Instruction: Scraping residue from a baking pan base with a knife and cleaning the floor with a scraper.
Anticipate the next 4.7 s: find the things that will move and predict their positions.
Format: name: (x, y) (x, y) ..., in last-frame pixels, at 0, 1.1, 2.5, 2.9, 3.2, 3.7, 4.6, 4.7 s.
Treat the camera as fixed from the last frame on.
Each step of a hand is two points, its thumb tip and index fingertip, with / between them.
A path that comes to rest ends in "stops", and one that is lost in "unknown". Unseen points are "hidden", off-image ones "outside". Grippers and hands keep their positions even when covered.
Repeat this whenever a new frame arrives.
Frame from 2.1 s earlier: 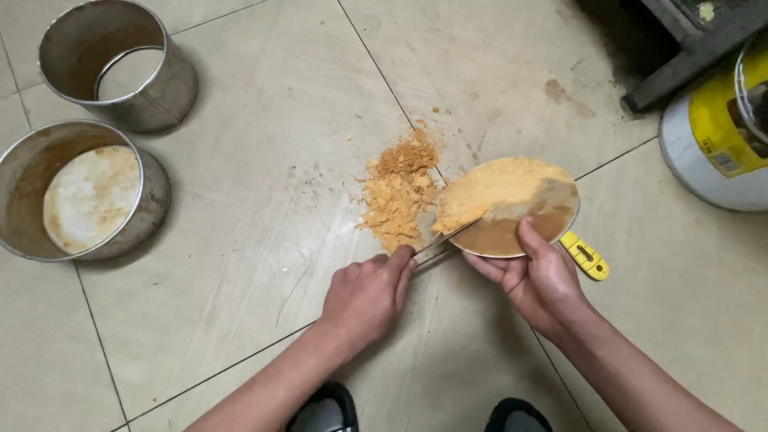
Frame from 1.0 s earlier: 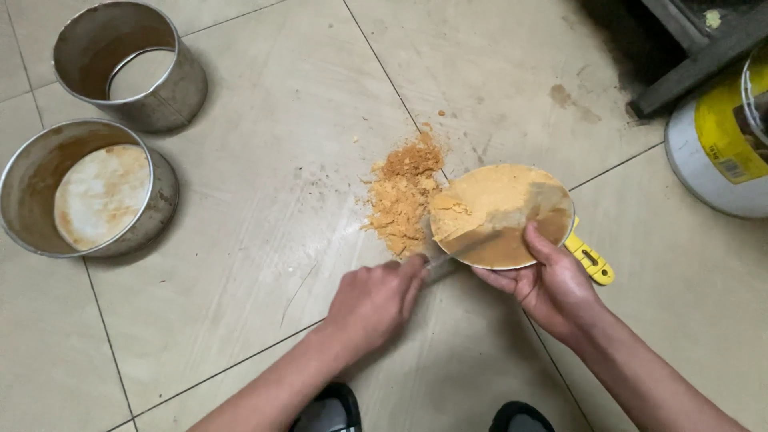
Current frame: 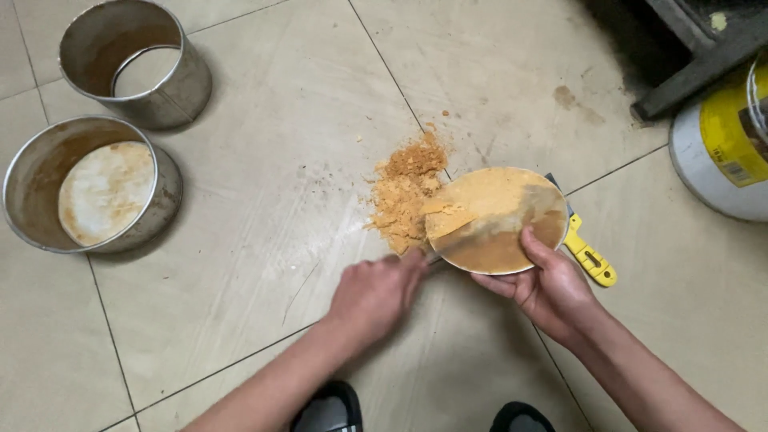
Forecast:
round metal baking pan base: (497, 221) (500, 219) (524, 203) (515, 208) (515, 211) (508, 213) (493, 220) (497, 219)
knife with wooden handle: (430, 262) (412, 248) (442, 260) (452, 272) (449, 273) (445, 273) (421, 248) (442, 267)
left hand: (424, 266)/(415, 275) (406, 261)/(398, 265) (435, 281)/(435, 264) (436, 275)/(435, 261) (441, 280)/(442, 273) (436, 282)/(439, 270) (419, 259)/(414, 258) (438, 279)/(429, 277)
right hand: (529, 224)/(496, 226) (535, 221)/(502, 220) (533, 220)/(513, 207) (532, 223)/(514, 208) (543, 219)/(515, 210) (543, 219)/(515, 212) (524, 222)/(493, 219) (529, 219)/(497, 215)

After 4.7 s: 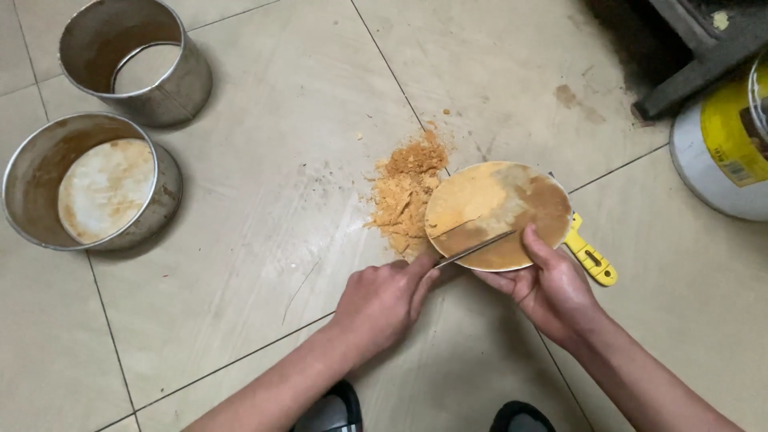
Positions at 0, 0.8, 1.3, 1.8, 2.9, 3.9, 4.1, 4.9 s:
round metal baking pan base: (498, 216) (497, 217) (493, 218) (491, 221) (487, 221) (482, 226) (478, 227) (523, 209)
knife with wooden handle: (442, 264) (431, 252) (438, 256) (443, 266) (436, 241) (441, 252) (411, 230) (439, 263)
left hand: (438, 276)/(429, 274) (430, 262)/(423, 261) (435, 266)/(422, 273) (447, 280)/(428, 273) (435, 253)/(423, 259) (440, 262)/(424, 267) (410, 237)/(401, 243) (434, 275)/(426, 274)
right hand: (530, 216)/(498, 212) (525, 221)/(494, 219) (522, 221)/(491, 215) (514, 231)/(485, 221) (512, 225)/(483, 222) (513, 225)/(481, 225) (512, 226)/(480, 228) (542, 212)/(515, 197)

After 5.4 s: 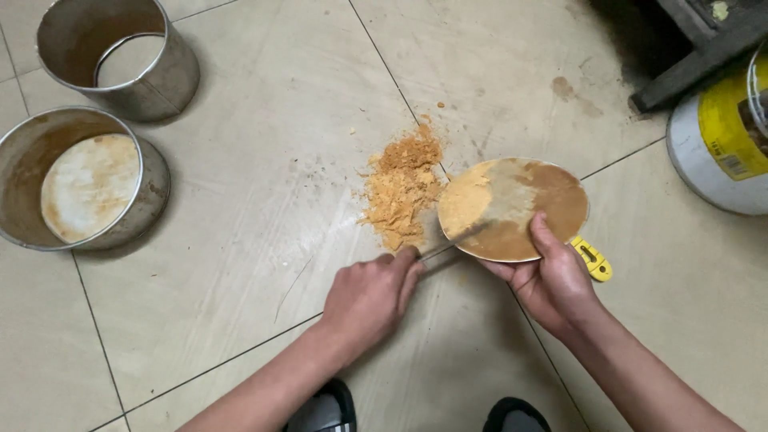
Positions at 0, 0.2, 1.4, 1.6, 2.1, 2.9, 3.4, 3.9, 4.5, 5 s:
round metal baking pan base: (514, 210) (513, 210) (502, 218) (502, 219) (497, 221) (488, 226) (481, 233) (479, 217) (509, 208) (510, 207)
knife with wooden handle: (426, 256) (415, 247) (408, 242) (420, 253) (415, 245) (399, 232) (395, 228) (407, 227) (406, 235) (389, 232)
left hand: (421, 266)/(416, 264) (415, 265)/(409, 261) (401, 252)/(391, 251) (418, 262)/(407, 266) (414, 255)/(401, 259) (394, 243)/(384, 249) (385, 238)/(375, 246) (427, 243)/(420, 264) (413, 253)/(410, 272) (398, 240)/(387, 264)
right hand: (541, 212)/(516, 198) (541, 211)/(515, 198) (536, 214)/(504, 210) (540, 213)/(508, 210) (530, 216)/(503, 211) (522, 215)/(489, 217) (514, 223)/(486, 228) (500, 218)/(470, 211) (536, 209)/(511, 198) (538, 210)/(513, 198)

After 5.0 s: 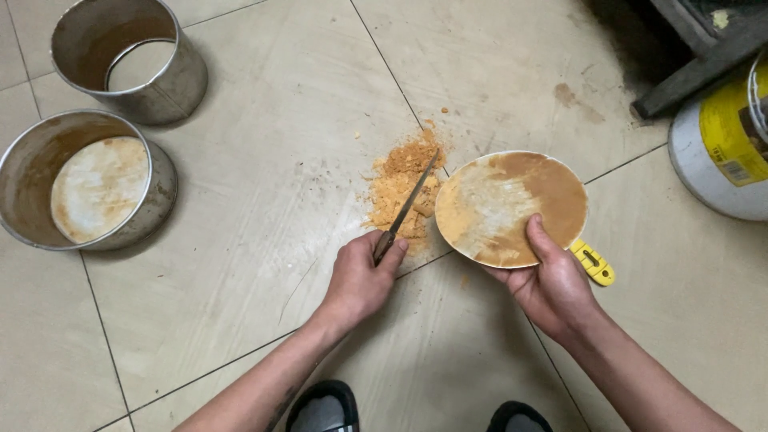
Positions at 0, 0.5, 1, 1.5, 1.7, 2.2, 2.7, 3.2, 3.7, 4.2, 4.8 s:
knife with wooden handle: (391, 233) (389, 234) (430, 253) (458, 260) (446, 251) (440, 250) (434, 247) (431, 250) (426, 242) (425, 242) (433, 257)
left hand: (400, 241)/(390, 265) (396, 244)/(390, 265) (419, 260)/(424, 263) (437, 286)/(459, 255) (424, 271)/(442, 248) (420, 268)/(440, 246) (416, 266)/(438, 241) (413, 267)/(435, 246) (405, 262)/(425, 237) (407, 260)/(425, 239) (408, 271)/(433, 250)
right hand: (540, 213)/(515, 201) (542, 213)/(516, 201) (545, 213)/(519, 201) (539, 214)/(515, 197) (545, 215)/(520, 202) (543, 214)/(518, 203) (540, 215)/(513, 206) (543, 212)/(510, 209) (545, 213)/(514, 208) (546, 215)/(517, 212) (543, 217)/(517, 217)

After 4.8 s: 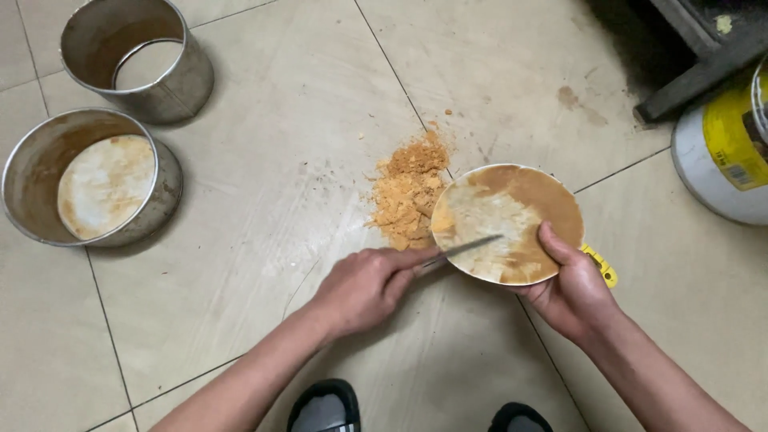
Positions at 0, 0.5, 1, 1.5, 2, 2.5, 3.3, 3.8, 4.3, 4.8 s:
round metal baking pan base: (508, 224) (507, 226) (513, 212) (513, 217) (514, 220) (508, 225) (490, 223) (465, 222) (484, 261) (499, 237)
knife with wooden handle: (437, 257) (433, 254) (440, 251) (424, 237) (418, 235) (407, 230) (388, 228) (375, 210) (392, 218) (401, 234)
left hand: (412, 270)/(437, 250) (418, 269)/(441, 249) (427, 263)/(446, 241) (403, 254)/(420, 232) (398, 249)/(415, 231) (390, 246)/(409, 226) (409, 238)/(405, 247) (391, 223)/(386, 238) (410, 230)/(402, 243) (424, 244)/(421, 257)
right hand: (547, 219)/(520, 219) (547, 220)/(520, 221) (532, 223)/(507, 211) (543, 220)/(515, 210) (548, 222)/(520, 213) (544, 221)/(515, 218) (517, 228)/(501, 220) (532, 211)/(495, 215) (510, 224)/(511, 230) (539, 206)/(536, 214)

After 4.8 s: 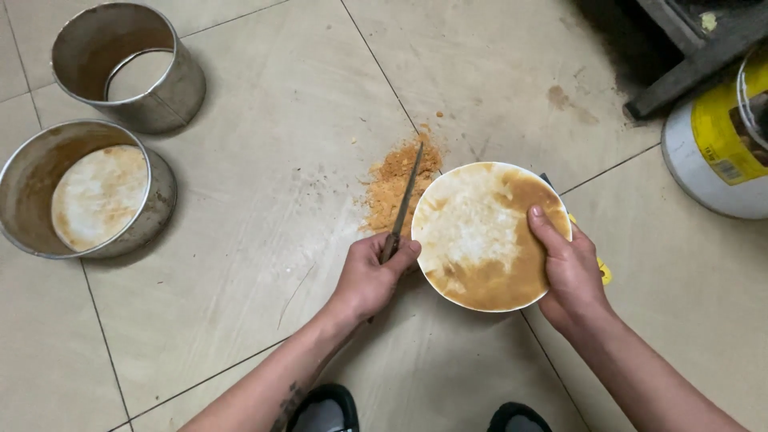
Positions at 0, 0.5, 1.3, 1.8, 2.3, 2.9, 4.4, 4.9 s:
round metal baking pan base: (491, 236) (446, 255) (491, 219) (476, 253) (474, 226) (466, 220) (148, 76) (146, 74)
knife with wooden handle: (394, 236) (364, 206) (361, 230) (392, 242) (303, 223) (259, 226) stops
left hand: (417, 245)/(414, 258) (385, 218)/(382, 227) (379, 234)/(374, 252) (390, 252)/(402, 228) (308, 230)/(303, 223) (318, 213)/(324, 212) (122, 71)/(114, 62) (142, 89)/(128, 84)
right hand: (528, 205)/(526, 213) (508, 216)/(474, 234) (533, 202)/(519, 211) (528, 213)/(514, 225) (531, 219)/(516, 217) (521, 220)/(509, 210) unknown

